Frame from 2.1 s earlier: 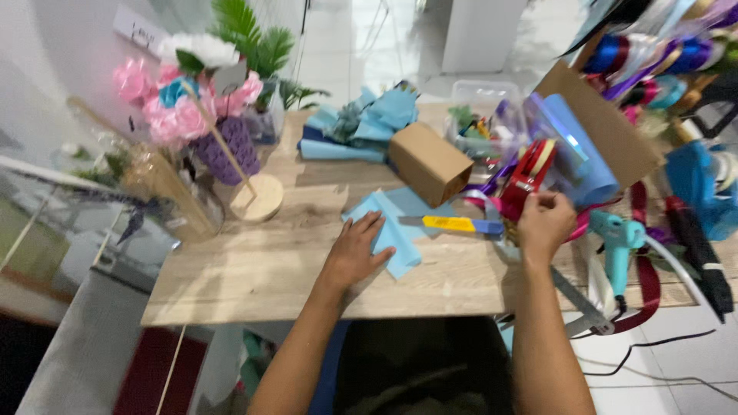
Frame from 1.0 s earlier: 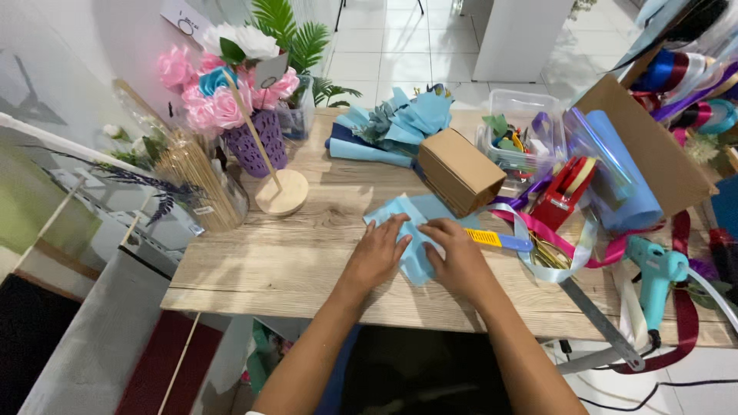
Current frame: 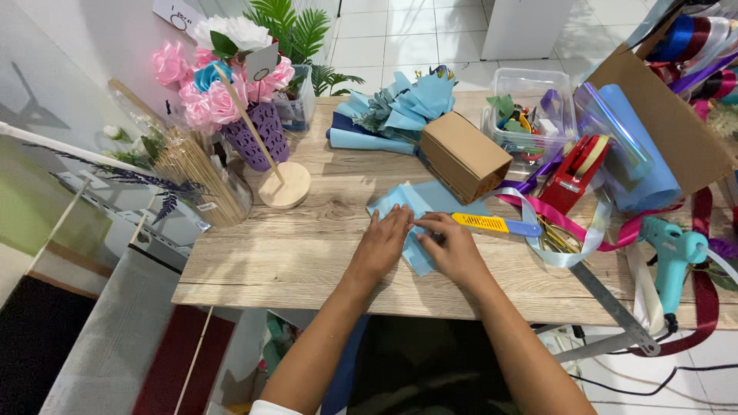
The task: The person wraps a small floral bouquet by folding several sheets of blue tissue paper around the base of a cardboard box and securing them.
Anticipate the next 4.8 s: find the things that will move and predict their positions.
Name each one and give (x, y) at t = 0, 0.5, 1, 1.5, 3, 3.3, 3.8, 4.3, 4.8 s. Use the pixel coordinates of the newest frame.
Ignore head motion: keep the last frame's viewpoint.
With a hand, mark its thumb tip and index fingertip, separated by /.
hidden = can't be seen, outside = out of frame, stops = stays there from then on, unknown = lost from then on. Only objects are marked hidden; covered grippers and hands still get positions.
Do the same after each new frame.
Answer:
left hand: (413, 225)/(411, 225) (412, 224)/(410, 228) (412, 232)/(410, 209) (416, 244)/(412, 216) (420, 259)/(407, 210) stops
right hand: (417, 236)/(412, 223) (429, 228)/(425, 202) (450, 217)/(447, 214) (411, 225)/(413, 219) (412, 233)/(426, 216) (414, 233)/(423, 219) (410, 235)/(423, 221) (411, 237)/(426, 227) (413, 247)/(427, 234)

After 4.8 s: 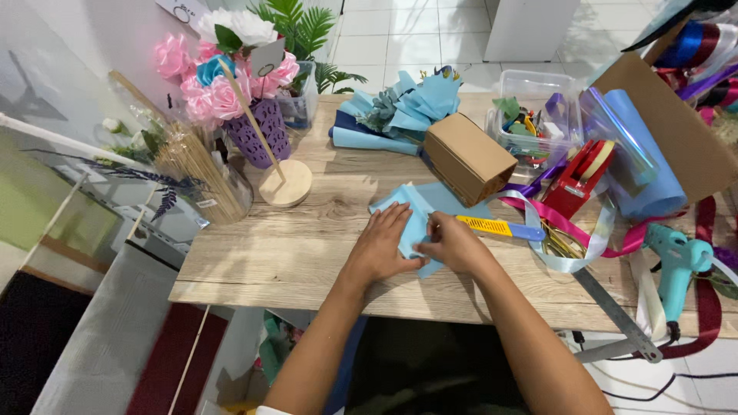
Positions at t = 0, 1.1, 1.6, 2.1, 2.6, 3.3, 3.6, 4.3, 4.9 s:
folded light blue paper sheet: (414, 225) (478, 122) (498, 128) (540, 136) (564, 134) (470, 114) (373, 166) (305, 227) (348, 207)
blue-wrapped bouquet with cardboard box base: (432, 131) (432, 131) (427, 124) (435, 128) (464, 146) (436, 167) (407, 193) (366, 220) (420, 228)
left hand: (426, 265)/(411, 213) (451, 167)/(429, 161) (459, 160)/(419, 157) (429, 222)/(401, 167) (453, 239)/(429, 189) (465, 221)/(413, 192) (393, 256)/(399, 250) (340, 244)/(343, 246) (373, 233)/(376, 244)
right hand: (416, 250)/(430, 237) (498, 147)/(508, 145) (502, 161)/(506, 159) (513, 159)/(541, 147) (528, 146)/(531, 132) (480, 167)/(487, 143) (425, 196)/(416, 176) (381, 253)/(375, 224) (431, 244)/(436, 237)

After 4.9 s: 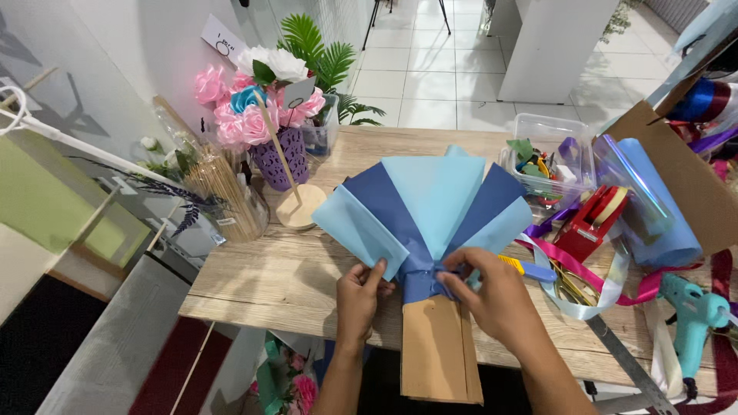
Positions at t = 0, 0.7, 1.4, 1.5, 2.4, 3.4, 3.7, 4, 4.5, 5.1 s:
folded light blue paper sheet: (360, 233) (356, 234) (364, 236) (367, 235) (380, 236) (385, 230) stops
left hand: (383, 260)/(385, 272) (370, 261)/(323, 247) (403, 246)/(377, 222) (405, 246)/(378, 222) (416, 247)/(392, 220) (417, 244)/(394, 211) (417, 247)/(393, 211) (415, 247)/(391, 212) (408, 238)/(392, 213) (408, 240)/(393, 213)
right hand: (440, 276)/(446, 270) (409, 251)/(414, 256) (411, 255)/(417, 254) (408, 256)/(416, 254) (433, 259)/(431, 255) (595, 238)/(599, 244) (587, 251)/(586, 254) (557, 231)/(557, 236) (414, 226)/(412, 219) (419, 234)/(418, 216)

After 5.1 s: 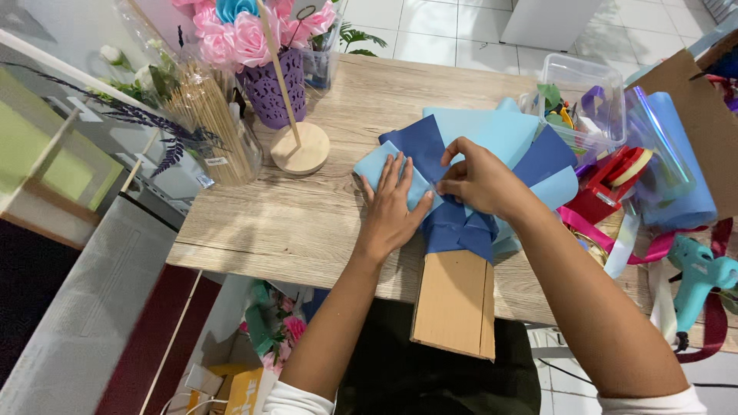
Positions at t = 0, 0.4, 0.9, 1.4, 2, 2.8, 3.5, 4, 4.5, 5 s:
folded light blue paper sheet: (398, 179) (399, 179) (395, 179) (403, 180) (407, 183) (402, 183) (406, 189) (380, 208) (393, 226) (388, 227)
blue-wrapped bouquet with cardboard box base: (461, 219) (464, 219) (461, 215) (466, 220) (465, 219) (464, 221) (472, 222) (456, 201) (461, 206) (454, 215)
left hand: (431, 192)/(411, 161) (434, 193)/(414, 163) (432, 192)/(414, 163) (435, 196)/(415, 164) (437, 196)/(415, 161) (432, 196)/(412, 162) (389, 165)/(369, 145) (334, 198)/(309, 168) (347, 201)/(334, 170) (346, 203)/(327, 175)
right hand: (441, 187)/(441, 166) (444, 187)/(450, 165) (443, 191)/(455, 171) (454, 191)/(457, 174) (629, 181)/(629, 188) (610, 221)/(623, 227) (452, 311)/(518, 239) (504, 285)/(507, 191) (526, 280)/(513, 191) (398, 201)/(385, 195)

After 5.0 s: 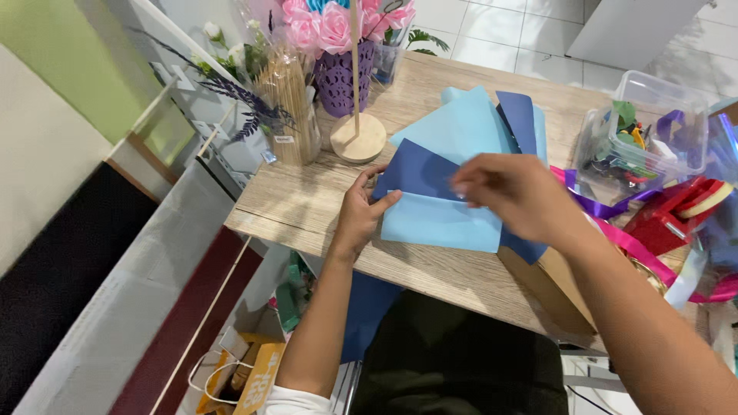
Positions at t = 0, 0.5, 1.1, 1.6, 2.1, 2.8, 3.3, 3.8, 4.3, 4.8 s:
folded light blue paper sheet: (441, 222) (432, 224) (430, 224) (426, 222) (441, 220) (441, 222) (441, 216) (458, 122) (518, 90) (576, 280)
blue-wrapped bouquet with cardboard box base: (511, 219) (515, 200) (517, 201) (516, 201) (508, 205) (521, 209) (532, 204) (533, 173) (531, 164) (510, 199)
left hand: (404, 193)/(388, 164) (400, 191)/(387, 169) (401, 190)/(387, 169) (403, 190)/(388, 167) (389, 182)/(378, 167) (384, 177)/(383, 174) (510, 239)/(522, 201) (511, 183)/(459, 171) (568, 183)/(494, 149) (491, 247)/(513, 150)
right hand: (461, 195)/(450, 188) (414, 188)/(406, 169) (413, 190)/(409, 174) (415, 193)/(426, 173) (485, 211)/(498, 197) (547, 281)/(572, 247) (547, 281)/(575, 248) (532, 242)/(567, 225) (530, 243)/(547, 226) (650, 265)/(628, 260)

